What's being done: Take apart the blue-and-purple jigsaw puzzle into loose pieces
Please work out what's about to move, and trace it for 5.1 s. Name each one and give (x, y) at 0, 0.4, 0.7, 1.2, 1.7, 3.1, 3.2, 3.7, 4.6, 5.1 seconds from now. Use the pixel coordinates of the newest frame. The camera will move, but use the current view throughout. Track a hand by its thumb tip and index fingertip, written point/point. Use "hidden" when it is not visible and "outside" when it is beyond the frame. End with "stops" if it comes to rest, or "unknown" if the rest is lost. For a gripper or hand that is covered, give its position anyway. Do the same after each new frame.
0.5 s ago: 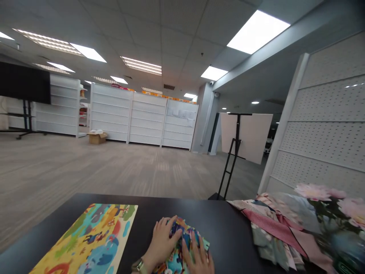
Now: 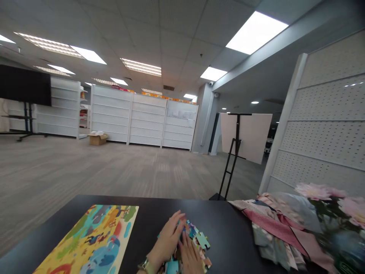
blue-and-purple jigsaw puzzle pieces: (187, 247) (186, 248) (177, 247) (182, 247) (187, 244) (182, 249) (182, 248) (182, 241) (180, 242) (180, 243)
left hand: (183, 223)/(185, 216) (179, 220)/(184, 214) (180, 262)/(182, 247) (179, 254)/(176, 230) (172, 224)/(174, 214) (176, 238)/(170, 225) (177, 236)/(172, 225) (179, 252)/(176, 231) (170, 263)/(176, 238) (171, 253)/(176, 233)

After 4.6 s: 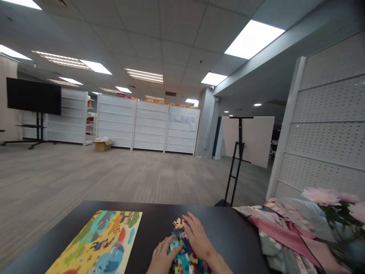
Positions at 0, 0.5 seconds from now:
left hand: (174, 271)/(180, 246) (175, 261)/(180, 240)
right hand: (186, 225)/(184, 216) (183, 233)/(178, 234)

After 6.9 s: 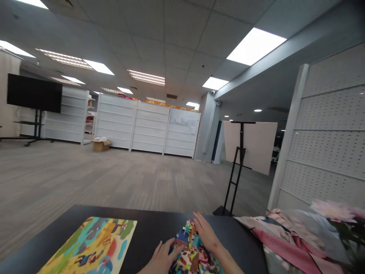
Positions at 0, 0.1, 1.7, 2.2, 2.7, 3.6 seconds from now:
blue-and-purple jigsaw puzzle pieces: (192, 251) (192, 251) (205, 269) (194, 257) stops
yellow animal jigsaw puzzle: (87, 257) (87, 257) (87, 257) (86, 262) outside outside
left hand: outside/(184, 247) outside/(184, 250) outside/(192, 253) outside/(103, 260) outside outside
right hand: (195, 221)/(193, 216) (189, 220)/(187, 220) outside/(209, 260) (144, 243)/(141, 233) (148, 249)/(144, 241) (154, 235)/(151, 240)

